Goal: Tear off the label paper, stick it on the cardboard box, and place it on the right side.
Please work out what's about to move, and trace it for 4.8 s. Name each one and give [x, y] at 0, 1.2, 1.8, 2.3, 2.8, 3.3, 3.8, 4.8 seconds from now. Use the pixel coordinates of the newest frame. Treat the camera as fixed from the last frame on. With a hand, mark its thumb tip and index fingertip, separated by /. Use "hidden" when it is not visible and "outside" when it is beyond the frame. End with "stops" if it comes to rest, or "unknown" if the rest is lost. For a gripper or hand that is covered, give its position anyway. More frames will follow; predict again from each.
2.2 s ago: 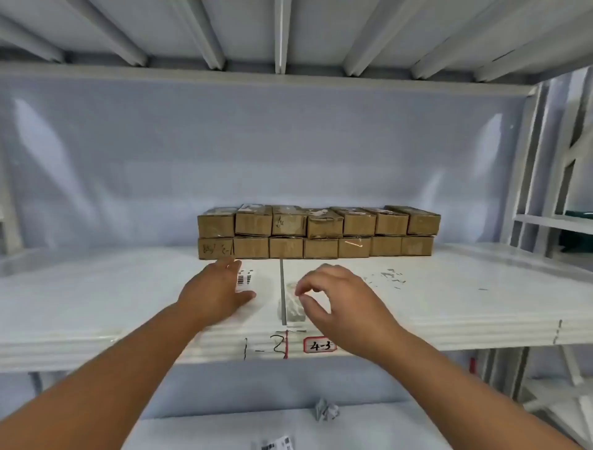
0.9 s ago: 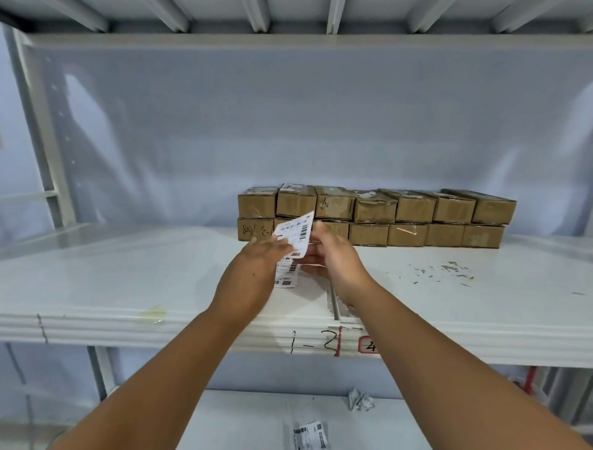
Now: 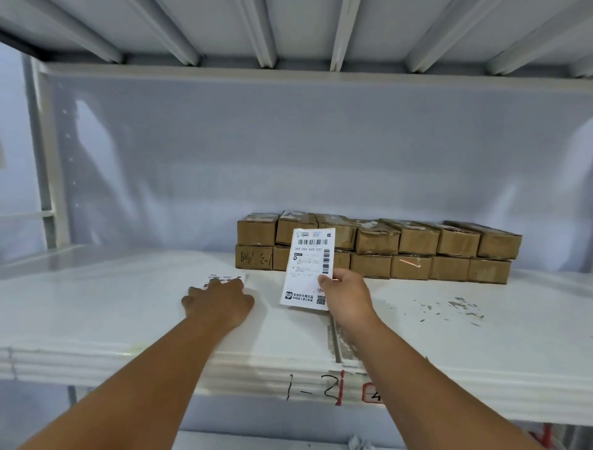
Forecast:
white shipping label: [309, 268] [296, 246] [308, 245] [332, 254] [384, 269] [433, 277] [410, 288] [421, 286]
stack of shipping labels: [222, 284] [180, 283] stops
cardboard box with colorful top sticker: [258, 229] [264, 226] [250, 215] [237, 222] [335, 294] [373, 320] stops
left hand: [245, 293]/[240, 283] [270, 229]/[250, 205] [261, 232]/[247, 211] [256, 259]/[235, 233] [361, 305]/[333, 268] [380, 253]/[393, 253] [381, 251]/[393, 252] [368, 235]/[383, 246]
right hand: [323, 275]/[313, 270] [308, 252]/[301, 253] [320, 250]/[313, 253] [347, 265]/[337, 265] [400, 286]/[399, 272] [449, 297]/[444, 286] [416, 244]/[445, 205] [410, 226]/[415, 196]

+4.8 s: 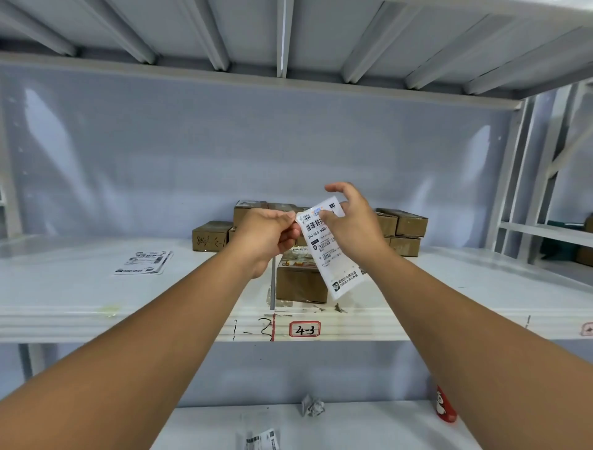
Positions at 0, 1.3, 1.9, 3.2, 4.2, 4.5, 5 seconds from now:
white shipping label: [329, 249] [304, 213] [345, 213] [256, 232] [293, 222] [297, 228] [307, 221]
translucent label backing paper: hidden [261, 219] [220, 264] [232, 274] [239, 271] hidden hidden
left hand: [292, 213]/[301, 220] [240, 222]/[255, 212] [198, 264]/[215, 252] [243, 252]/[238, 251] [234, 276]/[234, 281] [236, 280]/[222, 275] [231, 276]/[211, 283]
right hand: [322, 206]/[326, 184] [332, 209]/[322, 215] [368, 214]/[359, 214] [275, 208]/[271, 209] [316, 218]/[311, 209] [321, 225]/[314, 212] [326, 233]/[325, 215]

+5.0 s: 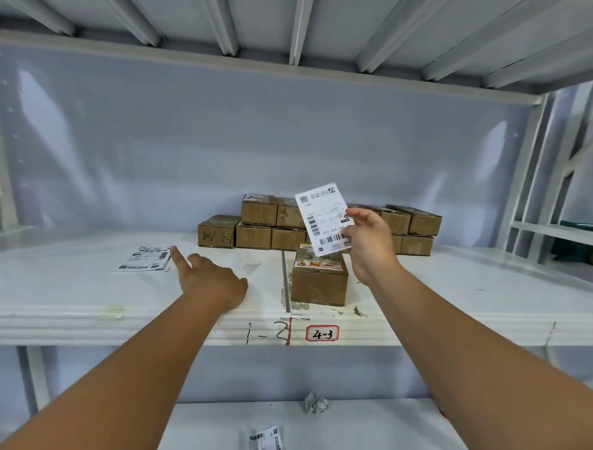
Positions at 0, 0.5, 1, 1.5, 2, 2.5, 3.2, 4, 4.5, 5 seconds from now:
white shipping label: [324, 219] [314, 226] [321, 243] [320, 224] [326, 237] [323, 242] [323, 239] [320, 253] [324, 256] [322, 258]
left hand: [242, 274]/[220, 281] [243, 255]/[206, 238] [319, 221]/[320, 217] [294, 227]/[284, 217] [304, 237]/[311, 236] [305, 244]/[311, 238] [302, 250]/[311, 250] [300, 250]/[313, 249] [307, 245]/[314, 246] [315, 239]/[319, 235]
right hand: [345, 231]/[344, 212] [342, 213]/[341, 198] [333, 210]/[317, 195] [342, 223]/[353, 218] [337, 242]/[331, 239] [334, 246]/[328, 241] [325, 253]/[325, 239] [326, 253]/[326, 251] [335, 252]/[328, 248] [333, 245]/[330, 241]

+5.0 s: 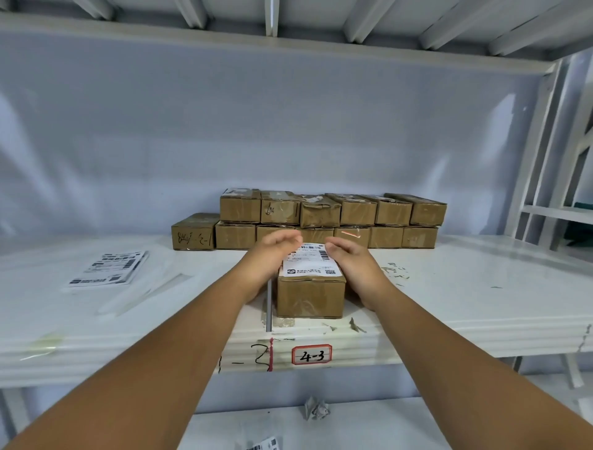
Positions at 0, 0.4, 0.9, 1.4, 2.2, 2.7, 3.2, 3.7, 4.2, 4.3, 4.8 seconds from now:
white shipping label: [309, 261] [308, 260] [313, 246] [297, 228] [371, 226] [453, 245] [468, 250] [485, 248] stops
cardboard box with colorful top sticker: [310, 283] [310, 284] [316, 267] [300, 245] [383, 246] [462, 265] [466, 268] [483, 265] stops
left hand: [301, 237]/[307, 233] [283, 237]/[281, 241] [302, 242]/[295, 229] [287, 232]/[277, 221] [394, 257]/[378, 233] [491, 275]/[472, 256] [501, 291]/[479, 258] [342, 238]/[344, 231] [229, 221]/[228, 213] [221, 218]/[227, 205] [208, 225]/[199, 206]
right hand: [324, 243]/[321, 239] [331, 238]/[322, 245] [343, 223]/[327, 232] [322, 244]/[322, 232] [420, 231]/[407, 230] [531, 249]/[506, 249] [551, 255]/[532, 252] [375, 234]/[359, 231] [248, 227]/[246, 208] [248, 227]/[250, 205] [245, 234]/[241, 219]

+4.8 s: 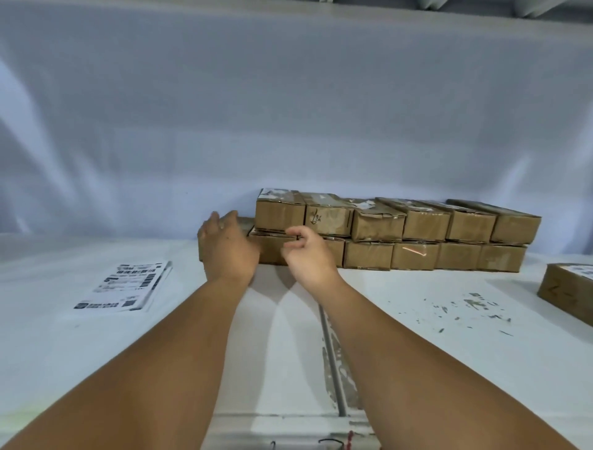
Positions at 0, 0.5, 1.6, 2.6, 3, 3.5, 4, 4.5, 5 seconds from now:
cardboard box with black handwriting: [222, 238] [219, 237] [456, 262] [529, 322] [433, 317] [400, 311] stops
left hand: [241, 235]/[231, 210] [237, 244]/[205, 230] [492, 294]/[425, 230] [532, 292]/[524, 294] [415, 281]/[422, 271] [387, 260]/[359, 250] [96, 296]/[122, 271] [130, 298]/[113, 307] [96, 285]/[104, 289]
right hand: [288, 248]/[282, 229] [272, 261]/[262, 255] [489, 258]/[470, 246] [572, 299]/[549, 297] [461, 294]/[451, 287] [438, 271]/[424, 268] [178, 305]/[158, 288] [162, 301]/[162, 282] [163, 271]/[167, 283]

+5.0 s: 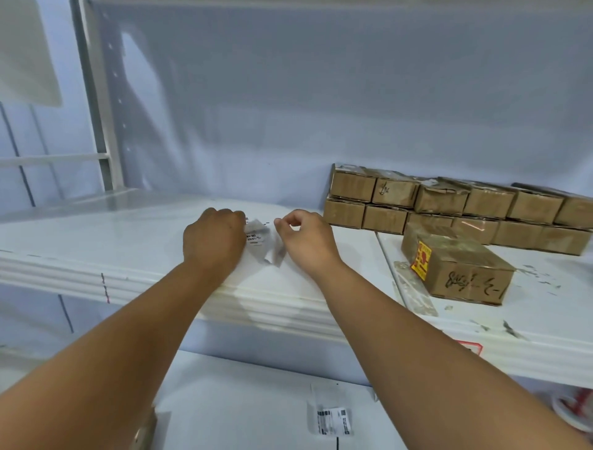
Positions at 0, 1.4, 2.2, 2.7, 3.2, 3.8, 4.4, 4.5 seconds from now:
white shipping label: [263, 239] [307, 191] [305, 194] [303, 197] [300, 200] [273, 208] [265, 204] [263, 203]
left hand: [230, 223]/[233, 226] [281, 219]/[289, 213] [287, 227]/[294, 219] [286, 225]/[294, 218] [290, 229]/[297, 220] [282, 223]/[281, 217] stops
right hand: [276, 216]/[277, 226] [317, 208]/[319, 194] [315, 211]/[322, 196] [312, 216]/[320, 195] [312, 219]/[308, 200] [286, 218]/[281, 217] [280, 222]/[281, 217] [281, 222]/[281, 216]

